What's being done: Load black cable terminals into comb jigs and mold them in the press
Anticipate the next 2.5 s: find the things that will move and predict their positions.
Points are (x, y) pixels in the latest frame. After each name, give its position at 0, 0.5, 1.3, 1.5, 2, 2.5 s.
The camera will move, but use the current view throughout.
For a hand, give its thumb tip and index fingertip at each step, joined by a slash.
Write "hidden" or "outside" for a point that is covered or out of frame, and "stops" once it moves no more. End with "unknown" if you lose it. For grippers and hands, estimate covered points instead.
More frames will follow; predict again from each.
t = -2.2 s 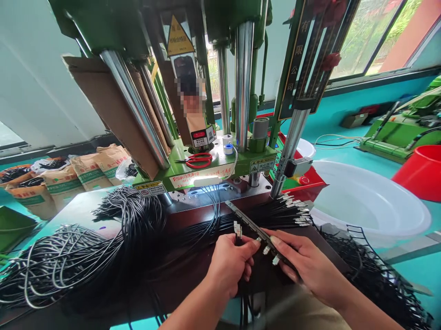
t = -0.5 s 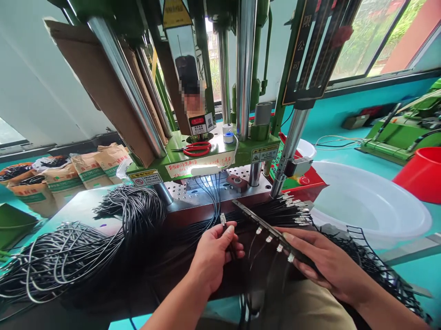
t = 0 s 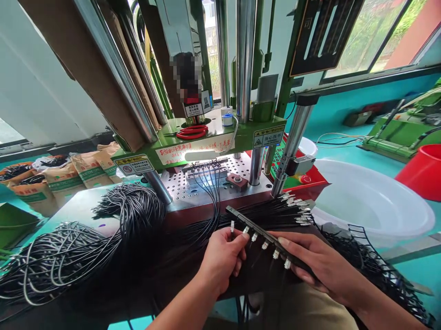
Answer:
metal comb jig: (267, 238) (266, 240) (270, 244) (269, 244) (268, 247) (267, 249)
bunch of black cables with terminals: (254, 271) (253, 274) (256, 277) (255, 277) (254, 282) (267, 287)
left hand: (249, 233)/(245, 241) (249, 233)/(246, 243) (244, 236)/(243, 247) (245, 237)/(241, 248) (245, 236)/(240, 247) (207, 203)/(205, 203)
right hand: (278, 240)/(264, 232) (275, 244)/(260, 238) (283, 245)/(268, 239) (281, 245)/(267, 240) (277, 250)/(261, 246) (284, 260)/(276, 258)

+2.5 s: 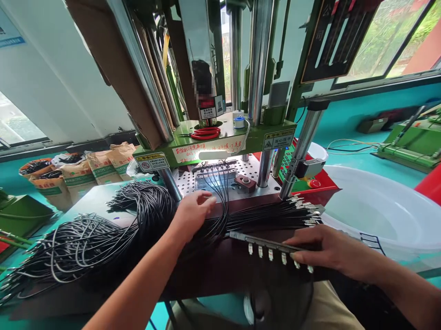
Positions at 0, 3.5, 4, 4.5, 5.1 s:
metal comb jig: (274, 246) hidden (256, 242) stops
metal comb jig: (215, 167) hidden (210, 187) (207, 208) (211, 206)
bunch of black cables with terminals: (274, 280) hidden (262, 262) (262, 262) (267, 268)
left hand: (218, 199)/(215, 199) (220, 191)/(227, 192) unknown
right hand: (291, 256)/(284, 255) (224, 155)/(225, 158) (230, 177)/(228, 183) (228, 201)/(229, 203) (292, 231)/(281, 221)

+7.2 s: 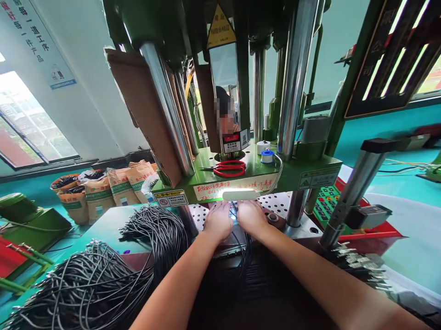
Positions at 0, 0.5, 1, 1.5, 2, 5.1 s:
left hand: (229, 215)/(231, 207) (236, 214)/(238, 203) (241, 214)/(245, 202) (226, 213)/(227, 202) (227, 213)/(227, 201) unknown
right hand: (237, 209)/(239, 208) (250, 205)/(251, 204) (250, 206)/(249, 204) (244, 205)/(244, 201) (240, 208)/(237, 200) unknown

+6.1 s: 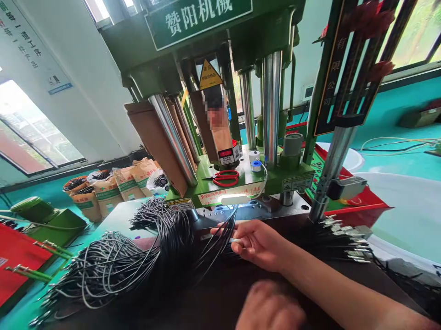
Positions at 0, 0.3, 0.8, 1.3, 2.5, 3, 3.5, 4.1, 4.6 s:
metal comb jig: (225, 234) (225, 234) (225, 234) (225, 234) (225, 234) (225, 234) (225, 234) (230, 229) (273, 228)
bunch of black cables with terminals: (219, 241) (211, 242) (230, 240) stops
bunch of black cables with terminals: hidden hidden hidden hidden (231, 257) (236, 250) (334, 323) (276, 299) (274, 299)
left hand: (283, 306)/(298, 296) (217, 269)/(220, 243) (209, 266)/(217, 263) (210, 266)/(216, 260) (218, 270)/(220, 265) (218, 267)/(219, 263) outside (280, 281)/(277, 274) (276, 276)/(273, 274)
right hand: (238, 239)/(231, 231) (238, 239)/(228, 231) (245, 263)/(240, 252) (243, 249)/(247, 253) (246, 264)/(241, 254) (263, 263)/(261, 255) (360, 309)/(344, 295) (250, 225)/(247, 225) (292, 239)/(284, 232)

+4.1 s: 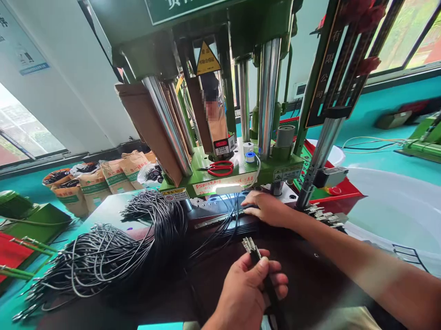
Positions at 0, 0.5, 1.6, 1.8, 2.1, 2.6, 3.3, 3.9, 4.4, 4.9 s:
metal comb jig: (223, 217) (263, 214) (290, 239) (290, 239) (288, 242) (301, 243) (297, 244) (304, 245) (295, 244) (292, 247)
bunch of black cables with terminals: (264, 277) (263, 277) (281, 277) (280, 277) (279, 280) (278, 287) (282, 290) (261, 279) (275, 289) (277, 295)
left hand: (268, 260)/(266, 255) (265, 256)/(262, 255) (308, 266)/(299, 274) (307, 267)/(298, 274) (305, 266)/(295, 271) (296, 260)/(290, 263) (297, 261)/(291, 268) (273, 246)/(267, 249) (293, 254)/(287, 269) (287, 252)/(284, 265)
right hand: (242, 213)/(238, 214) (280, 224)/(273, 218) (296, 241)/(279, 234) (294, 243)/(278, 235) (294, 244)/(279, 236) (305, 245)/(288, 239) (302, 248)/(286, 240) (309, 249)/(295, 238) (304, 250)/(287, 242) (302, 252)/(285, 244)

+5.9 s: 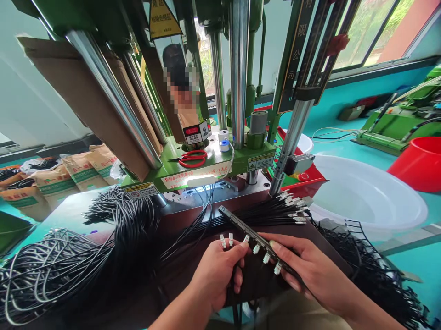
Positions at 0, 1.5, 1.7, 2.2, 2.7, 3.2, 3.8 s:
metal comb jig: (258, 239) (260, 252) (260, 252) (260, 251) (261, 253) (261, 256) (260, 257)
bunch of black cables with terminals: (237, 282) (240, 291) (239, 292) (239, 290) (246, 288) stops
left hand: (250, 242)/(248, 254) (242, 245)/(237, 256) (237, 241)/(235, 255) (213, 260)/(214, 265) (232, 248)/(232, 259) (233, 250)/(231, 261) (233, 252)/(231, 263)
right hand: (270, 242)/(256, 235) (269, 251)/(256, 244) (269, 251)/(255, 247) (268, 250)/(256, 245) (270, 250)/(258, 247) (269, 253)/(257, 251) (269, 253)/(256, 251)

